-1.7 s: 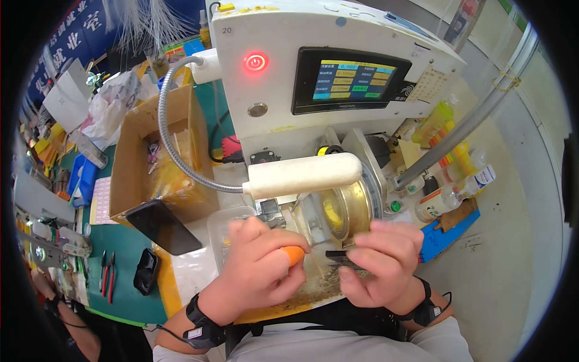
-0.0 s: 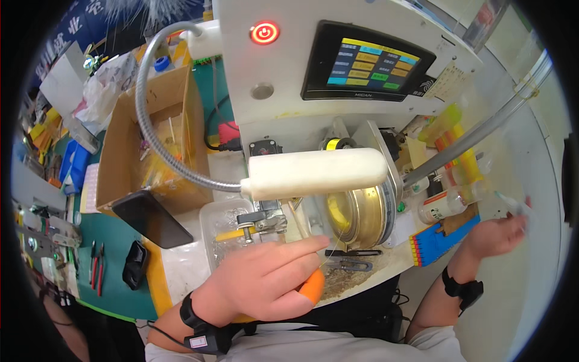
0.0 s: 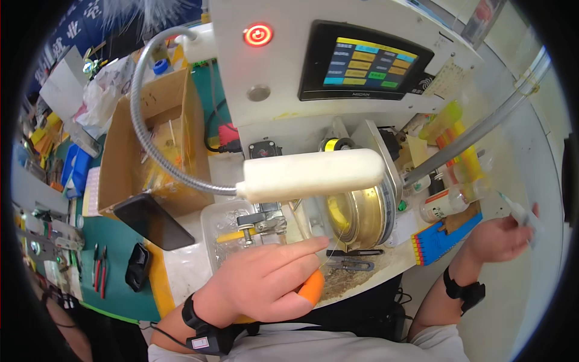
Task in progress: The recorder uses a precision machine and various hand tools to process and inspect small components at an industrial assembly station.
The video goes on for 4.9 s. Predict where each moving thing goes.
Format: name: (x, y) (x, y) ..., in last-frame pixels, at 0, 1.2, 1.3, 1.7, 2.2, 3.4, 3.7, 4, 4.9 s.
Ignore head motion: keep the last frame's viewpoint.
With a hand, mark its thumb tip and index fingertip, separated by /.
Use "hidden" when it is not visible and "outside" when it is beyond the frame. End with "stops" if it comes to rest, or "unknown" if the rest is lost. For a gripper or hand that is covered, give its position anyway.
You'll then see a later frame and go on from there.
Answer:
small glue bottle with needle tip: (523, 215) (379, 293) (380, 293) (373, 290) (370, 285) (428, 277) (482, 298) (474, 331) hidden
left hand: (311, 292)/(309, 280) (291, 287)/(300, 286) (293, 290)/(304, 285) (292, 292)/(307, 275) unknown
right hand: (530, 220)/(534, 203) (355, 328)/(402, 298) (358, 330)/(405, 300) (359, 330)/(405, 298) (360, 319)/(413, 293) (419, 319)/(410, 278) (449, 354)/(420, 303) (454, 356)/(443, 292) (291, 290)/(296, 273)

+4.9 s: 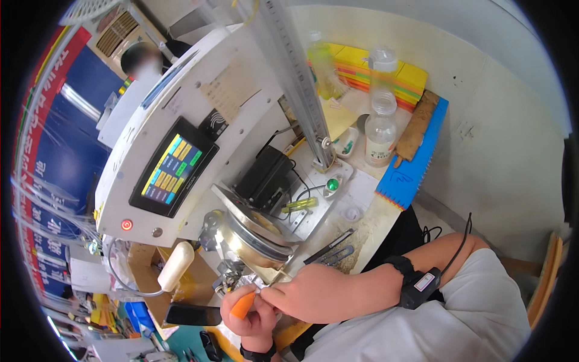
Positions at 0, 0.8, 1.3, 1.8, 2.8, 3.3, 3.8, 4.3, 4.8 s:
small glue bottle with needle tip: hidden (276, 303) (273, 305) (275, 304) (272, 304) (273, 303) (278, 299) (298, 293) (331, 283)
yellow-green lighter: (300, 205) (293, 205) (332, 250) (334, 285) (294, 195) (287, 198) hidden hidden hidden
left hand: (257, 293)/(252, 293) (261, 300)/(254, 300) (260, 301)/(256, 299) (261, 303)/(258, 300) (258, 303)/(255, 300) (260, 300)/(255, 298) (276, 300)/(265, 288) (287, 300)/(269, 294) (284, 301)/(270, 298)
right hand: (288, 308)/(280, 295) (298, 215)/(304, 208) (326, 254)/(331, 243) (324, 291)/(333, 281) (307, 207)/(300, 203) (306, 211)/(294, 206) (307, 285)/(294, 280) (292, 304)/(292, 296) (321, 293)/(317, 276)

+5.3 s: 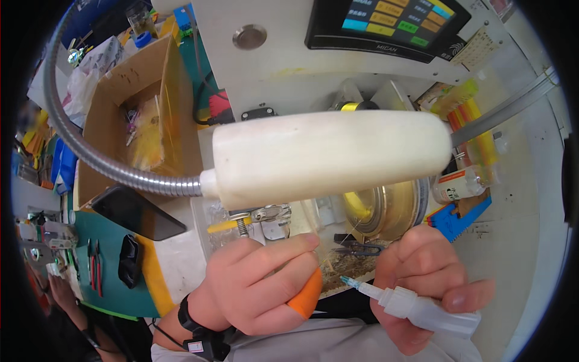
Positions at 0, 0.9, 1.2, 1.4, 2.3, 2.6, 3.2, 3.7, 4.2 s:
small glue bottle with needle tip: (425, 313) (411, 310) (408, 311) (412, 309) (512, 159) (505, 162) (503, 168) stops
flat black blade tool: (351, 239) (351, 239) (351, 239) (351, 239) (351, 239) (351, 239) (358, 237) (431, 280) (422, 250)
left hand: (300, 280)/(310, 274) (304, 286)/(312, 282) (306, 288)/(312, 284) (308, 287)/(312, 285) (297, 263)/(298, 267) (297, 266)/(299, 268) (305, 274)/(302, 268) (300, 277)/(306, 278) (300, 284)/(293, 288)
right hand: (405, 335)/(455, 295) (375, 323)/(433, 299) (375, 327)/(435, 300) (402, 339)/(448, 295) (512, 157)/(509, 150) (502, 162)/(506, 156) (369, 241)/(372, 233) (402, 298)/(393, 287) (404, 274)/(399, 239)

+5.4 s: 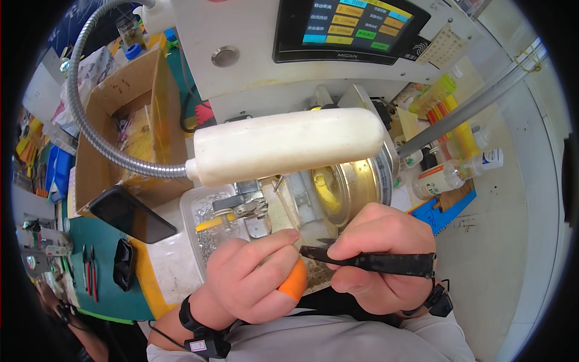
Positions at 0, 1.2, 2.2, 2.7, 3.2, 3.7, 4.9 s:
flat black blade tool: (371, 262) (320, 233) (350, 239) stops
left hand: (291, 276)/(288, 278) (265, 232)/(275, 231) (285, 201)/(285, 192) (322, 283)/(331, 283) (327, 287)/(334, 286) (326, 288)/(333, 288) (290, 250)/(283, 209)
right hand: (315, 286)/(334, 255) (331, 241)/(336, 235) (400, 150)/(392, 147) unknown

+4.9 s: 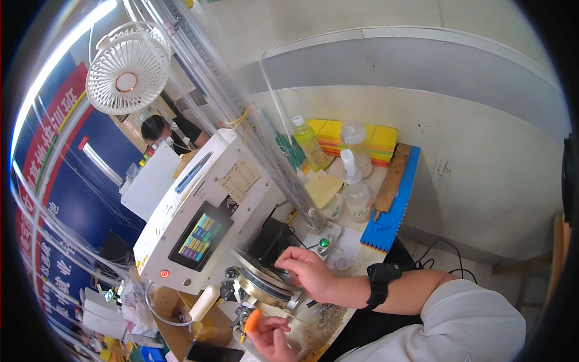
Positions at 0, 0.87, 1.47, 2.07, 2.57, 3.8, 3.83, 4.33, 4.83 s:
left hand: (283, 325)/(264, 310) (255, 295)/(268, 294) (266, 293)/(277, 311) (282, 320)/(289, 317) (275, 309)/(276, 288) (272, 305)/(278, 306) (276, 310)/(281, 310) outside/(320, 361) outside
right hand: (280, 261)/(279, 264) (270, 285)/(265, 285) (272, 279)/(269, 282) (316, 291)/(316, 294) (285, 267)/(279, 269) (280, 267)/(279, 272) (284, 265)/(283, 270) outside outside

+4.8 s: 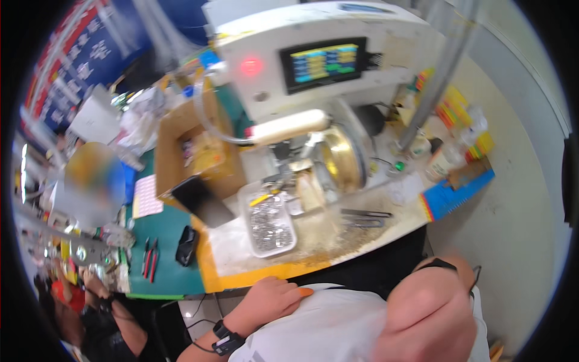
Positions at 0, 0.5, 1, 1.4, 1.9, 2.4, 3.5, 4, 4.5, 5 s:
left hand: (300, 300)/(307, 294) (283, 304)/(285, 297) (288, 292)/(280, 271) (289, 290)/(277, 270) (286, 292)/(279, 277) (279, 288)/(277, 277) (274, 294)/(271, 286) (286, 280)/(280, 264) (282, 281)/(275, 269) (274, 276)/(266, 260)
right hand: (381, 337)/(379, 337) (418, 246)/(416, 241) (433, 267)/(440, 257) (425, 281)/(430, 270) (411, 304)/(414, 292) (402, 292)/(405, 279) (408, 289)/(404, 274) (403, 258)/(390, 244) (441, 285)/(440, 263) unknown

